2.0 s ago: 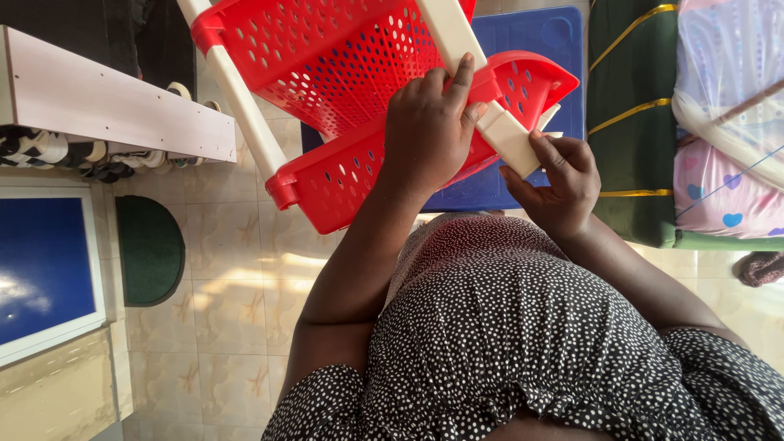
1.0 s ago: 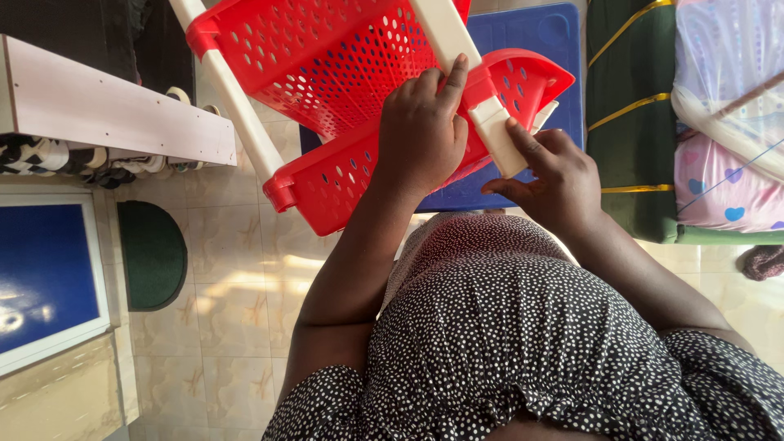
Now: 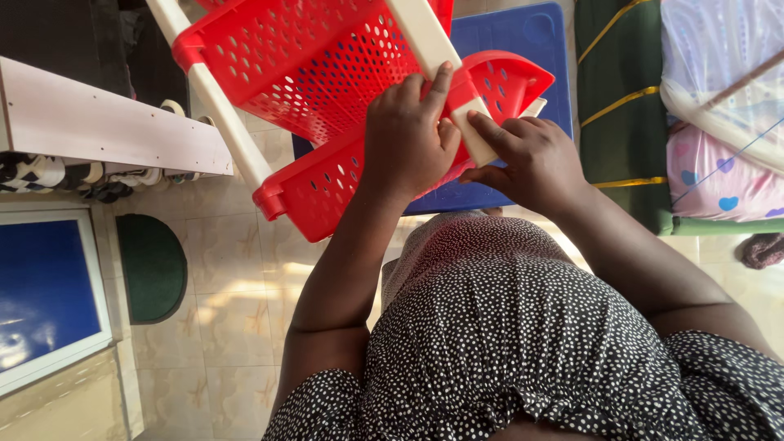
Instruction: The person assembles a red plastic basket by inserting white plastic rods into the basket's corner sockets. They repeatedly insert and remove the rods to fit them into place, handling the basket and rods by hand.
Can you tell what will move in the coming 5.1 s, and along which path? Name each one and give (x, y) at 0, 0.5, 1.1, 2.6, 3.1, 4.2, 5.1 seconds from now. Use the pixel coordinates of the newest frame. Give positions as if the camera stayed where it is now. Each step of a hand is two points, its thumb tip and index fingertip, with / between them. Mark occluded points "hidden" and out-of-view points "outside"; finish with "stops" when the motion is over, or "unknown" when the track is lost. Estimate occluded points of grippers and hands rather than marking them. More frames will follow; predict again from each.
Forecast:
red tiered plastic basket rack: (355, 96) (355, 95) (338, 99) (338, 99) (338, 99) (339, 100) (321, 119)
short white plastic leg: (478, 132) (481, 131) (432, 131) (432, 131) (432, 131) (438, 101) (402, 130)
short white plastic leg: hidden (547, 145) (547, 145) (537, 143) (427, 226) (290, 205) (286, 209)
left hand: (447, 120)/(444, 63) (443, 105)/(436, 65) (562, 210)/(579, 185) (541, 160)/(536, 124) (433, 233)/(430, 209) (274, 175)/(265, 149) (261, 183)/(251, 125)
right hand: (465, 184)/(475, 117) (515, 175)/(534, 96) (531, 158)/(547, 128) (553, 130)/(551, 126) (473, 218)/(433, 191) (316, 242)/(302, 196) (309, 240)/(297, 194)

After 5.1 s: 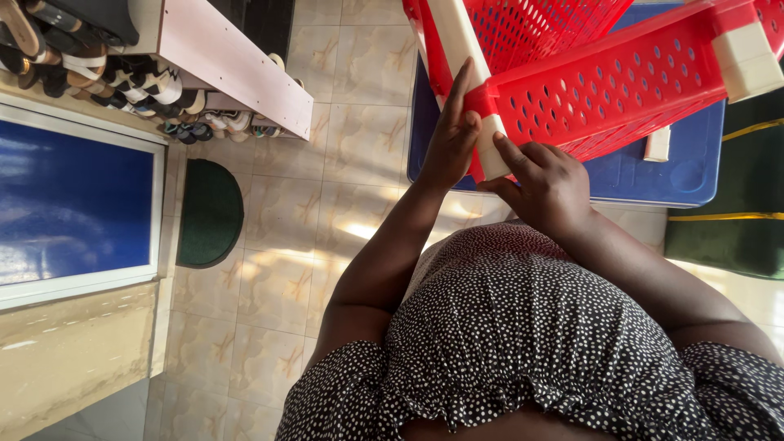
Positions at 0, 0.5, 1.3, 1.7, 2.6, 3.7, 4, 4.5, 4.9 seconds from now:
red tiered plastic basket rack: (576, 59) (572, 52) (561, 66) (564, 56) (579, 46) (541, 67) (559, 67) (604, 57) (623, 53)
short white plastic leg: (747, 61) (747, 56) (713, 73) (691, 79) (705, 22) outside (414, 75) (454, 149) (466, 166)
short white plastic leg: (492, 147) (486, 143) (452, 156) (445, 160) (438, 118) (353, 134) (393, 164) hidden hidden
left hand: (475, 116)/(467, 62) (477, 118)/(454, 64) (473, 145)/(461, 125) (461, 129)/(453, 115) (461, 121)/(454, 111) (433, 130)/(448, 110) (470, 139)/(469, 137) (575, 187)/(585, 168) (621, 92)/(604, 81)
right hand: (485, 188)/(499, 137) (479, 188)/(491, 131) (681, 125)/(711, 109) (728, 97)/(722, 75) (699, 68)/(685, 66) outside (686, 5)/outside (622, 50)/(646, 45) (617, 72)/(640, 69)

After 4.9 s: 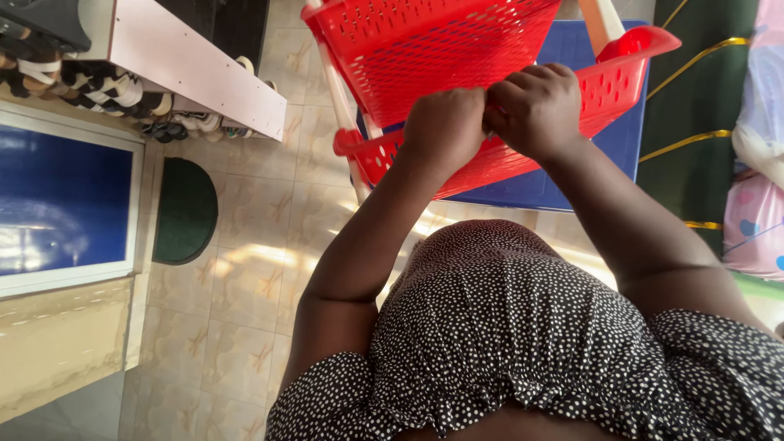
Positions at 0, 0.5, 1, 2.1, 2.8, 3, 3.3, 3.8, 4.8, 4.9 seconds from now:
red tiered plastic basket rack: (472, 86) (485, 76) (473, 69) (463, 75) (474, 67) stops
short white plastic leg: (361, 186) (359, 184) (430, 208) (536, 153) (547, 152) stops
short white plastic leg: hidden hidden hidden (432, 191) (448, 187) (448, 187) (448, 187) (448, 187) hidden hidden
short white plastic leg: (579, 150) (579, 150) (579, 150) (579, 150) (579, 150) (579, 150) (579, 150) (568, 152) (508, 148) (488, 154)
left hand: (489, 119)/(475, 108) (484, 104)/(471, 105) (440, 98)/(429, 96) (364, 180)/(381, 172) (467, 222)/(441, 203) (546, 229)/(535, 212) (617, 181)/(618, 155) (606, 178)/(600, 157) (483, 150)/(483, 139) (461, 155)/(462, 141)
right hand: (480, 101)/(498, 99) (591, 148)/(579, 145) (582, 126)/(536, 108) (558, 128)/(575, 80) (556, 160)/(574, 120) (552, 170)/(584, 140) (565, 168)/(572, 144) (568, 179)/(568, 166) (514, 191)/(533, 135) (498, 194)/(506, 145)

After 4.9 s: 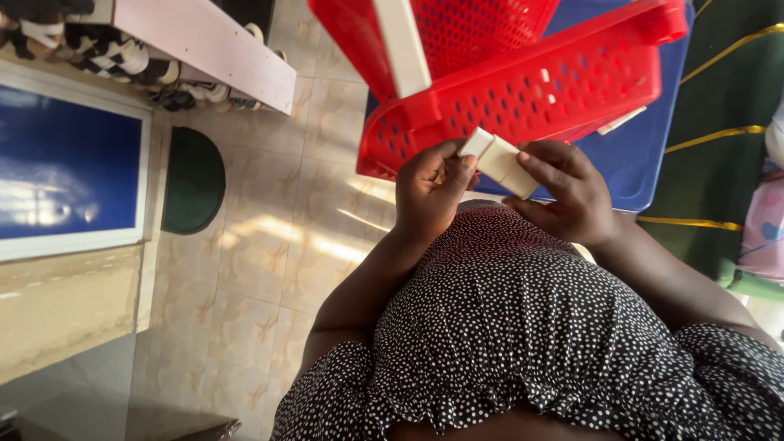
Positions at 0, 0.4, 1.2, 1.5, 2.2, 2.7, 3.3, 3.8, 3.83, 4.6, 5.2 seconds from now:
red tiered plastic basket rack: (496, 61) (496, 61) (473, 67) (476, 66) (469, 64) (469, 66) (463, 67) (459, 64) (459, 64) (454, 60) (468, 61)
short white plastic leg: (500, 163) (434, 171) (419, 163) (423, 161) (416, 164) (426, 161) (425, 159) (419, 159) (419, 158) (408, 155) (416, 154)
left hand: (471, 163)/(473, 147) (429, 152)/(422, 143) (425, 143)/(402, 118) (398, 142)/(391, 98) (415, 153)/(406, 130) (406, 150)/(399, 129) (410, 150)/(399, 116) (437, 213)/(401, 109) (439, 214)/(397, 107) (446, 197)/(384, 103) (455, 203)/(399, 112)
right hand: (507, 204)/(520, 156) (468, 203)/(457, 177) (453, 195)/(451, 172) (453, 196)/(451, 173) (448, 205)/(442, 160) (461, 196)/(451, 169) (460, 191)/(450, 165) (446, 185)/(459, 111) (446, 184)/(460, 106) (439, 186)/(455, 110) (475, 189)/(482, 129)

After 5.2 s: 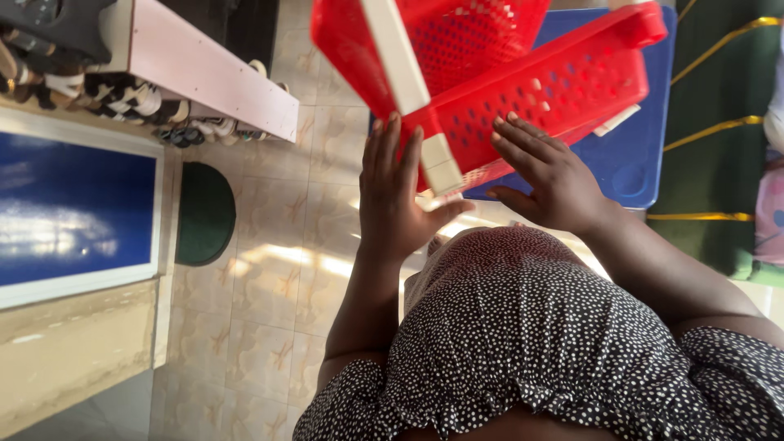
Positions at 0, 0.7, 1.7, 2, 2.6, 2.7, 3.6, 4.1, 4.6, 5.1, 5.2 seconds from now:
red tiered plastic basket rack: (484, 74) outside outside outside (538, 20) (532, 27) (513, 36) (512, 36) (502, 31) (504, 23) (506, 22)
short white plastic leg: (441, 164) (496, 140) (496, 140) (496, 140) (477, 144) (471, 148) (450, 154) (447, 154) (441, 154) (454, 140) (458, 140)
short white plastic leg: (617, 120) (617, 120) (606, 127) (657, 118) (673, 68) (670, 69) (663, 61) (657, 64) (655, 57) (679, 43) (685, 38)
left hand: (477, 208)/(419, 126) (664, 206)/(687, 146) (656, 197)/(668, 145) (668, 195)/(693, 155) (676, 52)/outside (669, 56)/outside (616, 57)/outside (614, 61)/outside (612, 59)/outside (651, 74)/outside (642, 82)/(640, 1)
right hand: (492, 194)/(495, 135) (663, 131)/(667, 119) (611, 142)/(616, 126) (663, 122)/(648, 119) (702, 90)/(691, 49) (693, 91)/(696, 50) (652, 96)/(683, 39) (630, 114)/(669, 29) (627, 101)/(668, 26) (670, 79)/outside (686, 75)/outside

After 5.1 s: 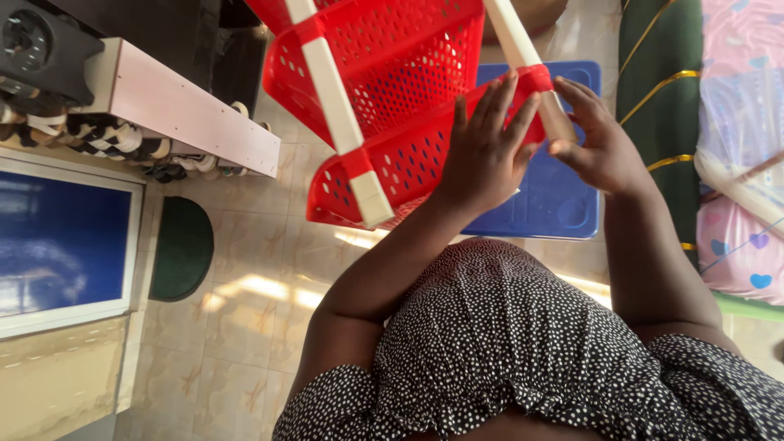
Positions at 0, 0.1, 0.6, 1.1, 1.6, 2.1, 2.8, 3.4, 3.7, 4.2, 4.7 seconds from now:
red tiered plastic basket rack: (404, 104) (406, 103) (421, 105) (425, 102) (424, 104) (430, 91) (427, 92) (443, 82) (419, 90) (426, 103) (462, 108)
short white plastic leg: (513, 190) (513, 190) (522, 190) (532, 184) hidden hidden hidden hidden hidden hidden hidden
short white plastic leg: (371, 198) (375, 198) (387, 203) (389, 202) (397, 200) (417, 196) (443, 219) (504, 226) (545, 202) hidden hidden
short white plastic leg: (556, 120) (558, 117) (569, 117) (573, 111) (584, 118) (596, 114) (620, 124) (632, 102) (613, 67) hidden hidden
left hand: (536, 145)/(530, 87) (531, 151)/(514, 89) (532, 175)/(507, 91) (540, 178)/(533, 124) (365, 220)/(321, 195) (360, 204)/(371, 192) (389, 212)/(411, 222) (382, 195)/(378, 174) (387, 185)/(389, 183) (400, 188)/(383, 175) (414, 189)/(416, 194)
right hand: (548, 150)/(562, 79) (556, 148)/(566, 72) (549, 139)/(568, 62) (550, 129)/(576, 55) (428, 182)/(431, 104) (353, 154)/(395, 126) (371, 155)/(413, 168) (451, 173)/(482, 157) (520, 173)/(525, 139) (528, 148)/(538, 121) (521, 154)/(528, 128)

